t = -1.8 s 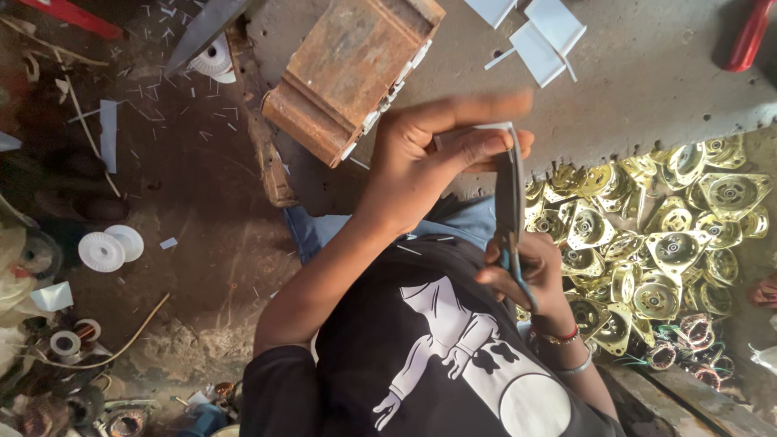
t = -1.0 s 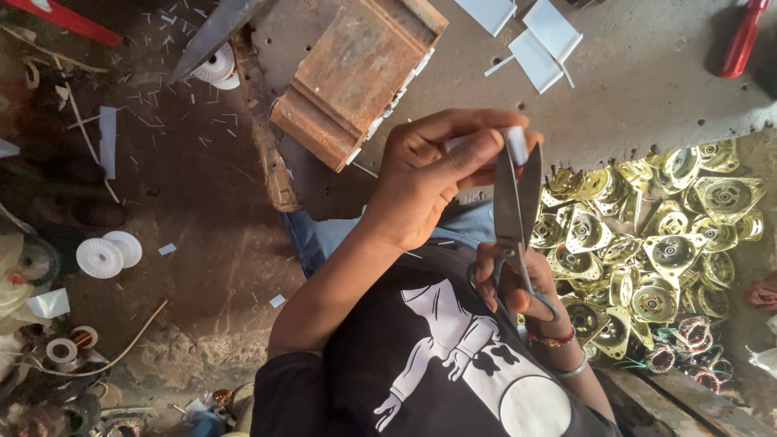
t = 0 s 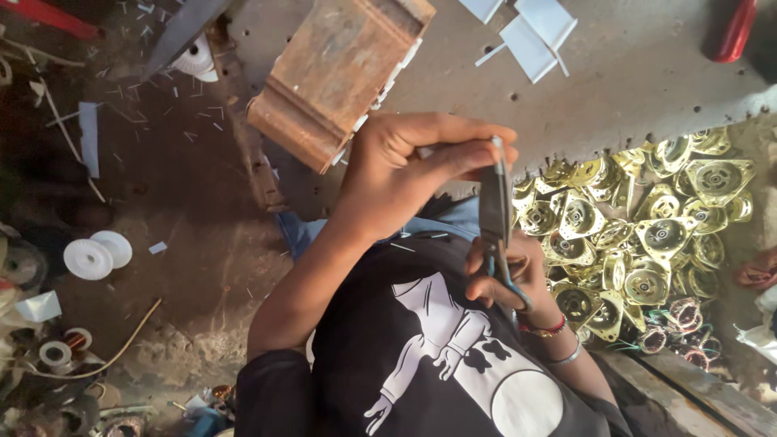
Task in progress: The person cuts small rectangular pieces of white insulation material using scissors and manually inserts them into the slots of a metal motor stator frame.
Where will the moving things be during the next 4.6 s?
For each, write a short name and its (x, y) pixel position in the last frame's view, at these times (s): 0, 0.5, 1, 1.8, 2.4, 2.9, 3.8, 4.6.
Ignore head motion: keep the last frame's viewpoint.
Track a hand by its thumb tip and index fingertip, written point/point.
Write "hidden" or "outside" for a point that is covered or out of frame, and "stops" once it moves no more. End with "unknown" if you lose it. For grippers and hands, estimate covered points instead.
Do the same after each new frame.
large scissors with blue handles: (497, 233) (700, 65) (714, 64) stops
rusty metal stator frame: (341, 75) (341, 75) (341, 75) (341, 75) (373, 64) (380, 92) (369, 98) (365, 95)
white insulation piece: (495, 148) (471, 174) (481, 209) (462, 227) (475, 176) (398, 135) (394, 141) hidden
left hand: (484, 155)/(501, 134) (467, 171)/(461, 173) (460, 219)/(459, 192) (454, 238)/(439, 224) (326, 114)/(328, 97) (345, 91)/(331, 38) (320, 101)/(320, 42) (341, 67)/(318, 124)
right hand: (471, 293)/(477, 275) (678, 148)/(694, 126) (507, 205)/(508, 197) (450, 250)/(460, 207) (462, 187)/(491, 162) (415, 136)/(412, 131) (396, 145)/(428, 132) (548, 236)/(573, 241)

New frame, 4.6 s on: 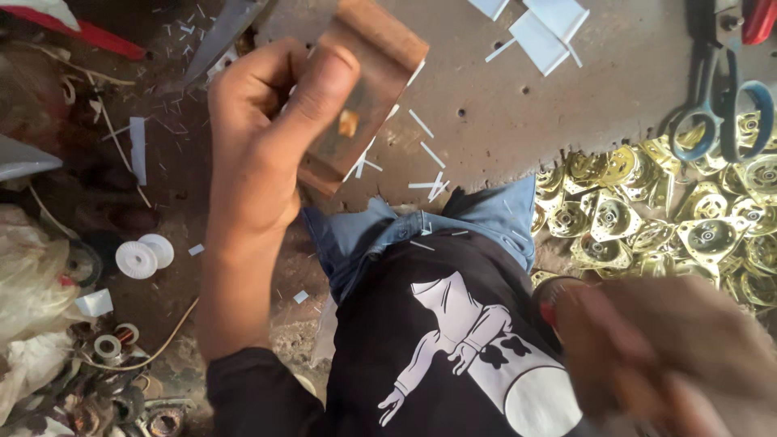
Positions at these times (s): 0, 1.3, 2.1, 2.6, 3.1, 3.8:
rusty metal stator frame: (358, 97) (341, 92) stops
white insulation piece: (488, 6) (488, 6) (493, 32) (496, 47) (502, 53) (489, 58)
left hand: (336, 71)/(320, 127) (470, 92)/(477, 38) (500, 86)/(495, 22) (497, 92)/(502, 50) (503, 93)/(504, 50) (514, 93)/(492, 67)
right hand: (556, 235)/(582, 241) (687, 353)/(720, 364) (673, 327)/(708, 332) (678, 331)/(716, 334) (690, 323)/(731, 323) (734, 166)/(756, 144)

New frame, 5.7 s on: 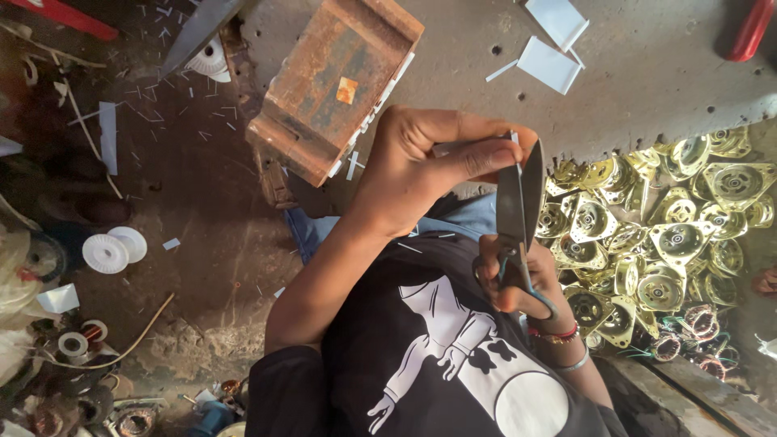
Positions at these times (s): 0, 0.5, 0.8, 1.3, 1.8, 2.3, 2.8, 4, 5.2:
large scissors with blue handles: (514, 240) (561, 240) (524, 240) (509, 242) (499, 236) (713, 89) (709, 63) stops
white insulation piece: (514, 143) (489, 149) (493, 124) (502, 141) (500, 142) (492, 151) (502, 204) (369, 145) (370, 147)
left hand: (507, 153)/(523, 133) (500, 136)/(471, 117) (489, 124)/(496, 103) (491, 143)/(505, 117) (493, 149)/(509, 128) (479, 148)/(478, 147) (488, 230)/(485, 195) (253, 211)/(209, 167) (285, 188)/(263, 95)
right hand: (502, 301)/(496, 275) (534, 295)/(520, 264) (529, 304)/(496, 269) (513, 305)/(486, 274) (466, 289)/(486, 272) (676, 169)/(709, 129) (529, 195)/(534, 192) (380, 151)/(383, 140) (352, 168)/(378, 141)

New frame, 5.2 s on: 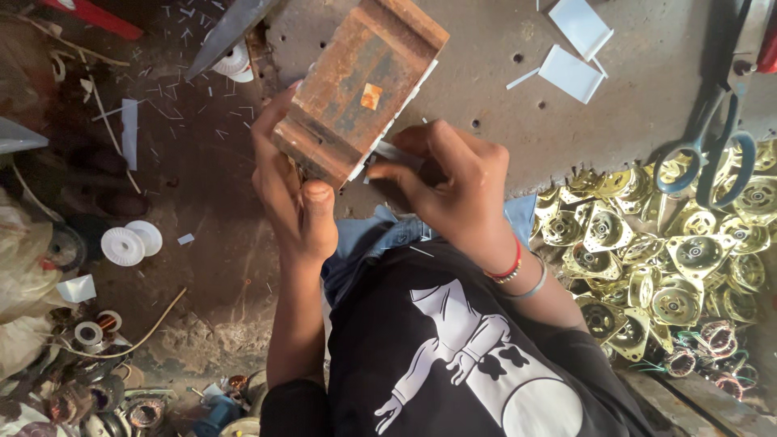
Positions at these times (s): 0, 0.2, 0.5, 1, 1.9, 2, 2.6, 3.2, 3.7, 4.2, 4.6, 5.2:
large scissors with blue handles: (737, 75) (737, 75) (737, 75) (737, 75) (737, 75) (753, 88) (659, 196) (558, 266) (540, 255) (533, 253) (568, 259) (535, 250)
rusty metal stator frame: (362, 90) (368, 91) (372, 87) (371, 90) (380, 92) stops
white insulation piece: (571, 74) (571, 74) (571, 74) (571, 74) (571, 74) (579, 90) (565, 155) (535, 126) (545, 152) (550, 169) (520, 151) (531, 143)
left hand: (314, 193)/(292, 98) (319, 191)/(297, 97) (324, 190)/(300, 100) (335, 196)/(297, 99) (566, 115)/(589, 61) (547, 115)/(565, 73) (554, 166)/(543, 152) (518, 122)/(551, 93) (533, 155)/(550, 132) (542, 178)/(558, 163) (530, 134)/(508, 107) (514, 143)/(537, 120)
right hand: (376, 173)/(403, 148) (395, 181)/(415, 152) (406, 157)/(430, 143) (393, 140)/(425, 145) (681, 185)/(704, 168) (688, 195)/(711, 175) (584, 249)/(619, 209) (566, 321)/(514, 279) (531, 315)/(510, 280) (489, 297)/(504, 279) (538, 309)/(528, 269) (553, 308)/(507, 282)

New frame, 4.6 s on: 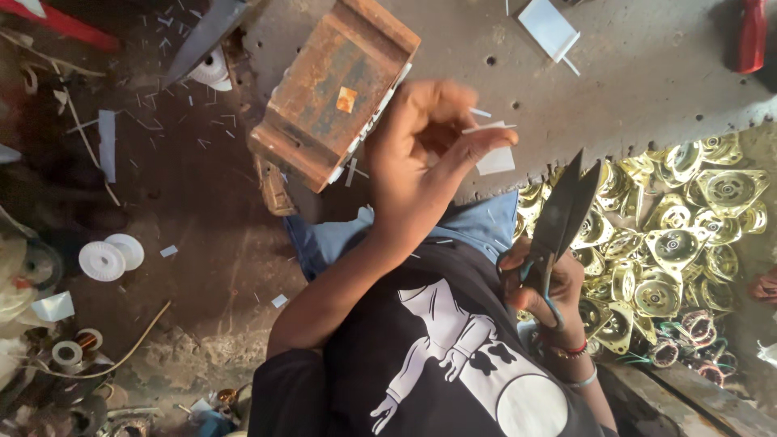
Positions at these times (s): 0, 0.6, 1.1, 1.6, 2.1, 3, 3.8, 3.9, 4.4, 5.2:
large scissors with blue handles: (544, 251) (512, 244) (507, 245) (677, 204) (733, 60) stops
rusty metal stator frame: (336, 95) (336, 95) (336, 95) (336, 95) (336, 95) (336, 95) (336, 95) (336, 95) (382, 128) (377, 95)
white insulation piece: (492, 148) (503, 140) (504, 148) (496, 137) (475, 177) (493, 209) (483, 209) (501, 203) (440, 184) (394, 134)
left hand: (499, 131)/(477, 106) (486, 140)/(506, 117) (491, 149)/(505, 122) (483, 135)/(505, 107) (493, 176)/(501, 154) (461, 222)/(461, 204) (432, 255)/(398, 231) (363, 231)/(320, 182) (341, 91)/(334, 120) (330, 75)/(338, 57)
right hand: (519, 303)/(509, 264) (533, 301)/(489, 278) (504, 302)/(487, 272) (583, 244)/(622, 193) (643, 158)/(652, 138) (521, 212)/(521, 205) (485, 222)/(511, 204) (497, 216)/(529, 198) (448, 191)/(466, 174) (413, 147)/(413, 139)

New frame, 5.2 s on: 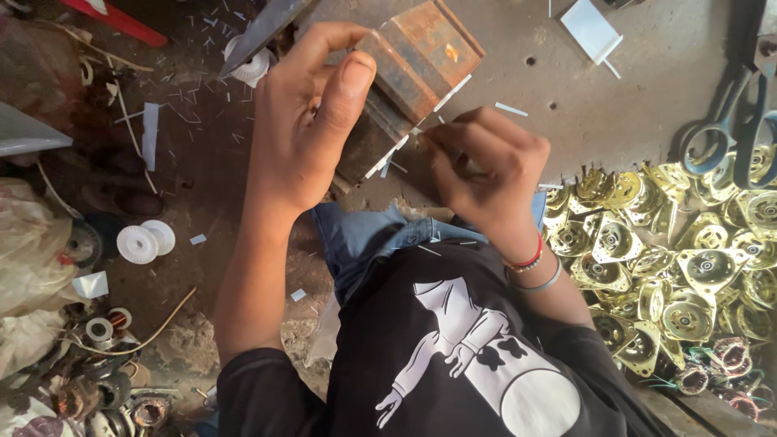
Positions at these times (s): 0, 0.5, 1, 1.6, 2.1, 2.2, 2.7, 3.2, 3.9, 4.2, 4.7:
large scissors with blue handles: (762, 58) (762, 58) (762, 58) (762, 58) (762, 58) (762, 58) (762, 58) (762, 58) (762, 58) (762, 58) (768, 81)
rusty metal stator frame: (403, 87) (401, 85) (409, 85) (426, 69) (423, 53) (427, 51) (434, 48) (417, 51) (387, 83) stops
left hand: (360, 69)/(368, 56) (360, 63)/(372, 55) (372, 59)/(380, 63) (419, 7)/(394, 15) (337, 102)/(354, 75) (352, 108)/(367, 60) (376, 101)/(379, 47) (354, 103)/(367, 69) (354, 182)/(310, 82) (388, 160)/(289, 103) (595, 86)/(618, 23)
right hand: (436, 145)/(436, 137) (408, 145)/(419, 131) (431, 150)/(442, 139) (429, 114)/(456, 120) (427, 111)/(451, 115) (432, 110)/(450, 114) (438, 130)/(434, 121) (466, 176)/(475, 167) (510, 147)/(521, 150) (637, 168)/(642, 172) (715, 182)/(738, 158)

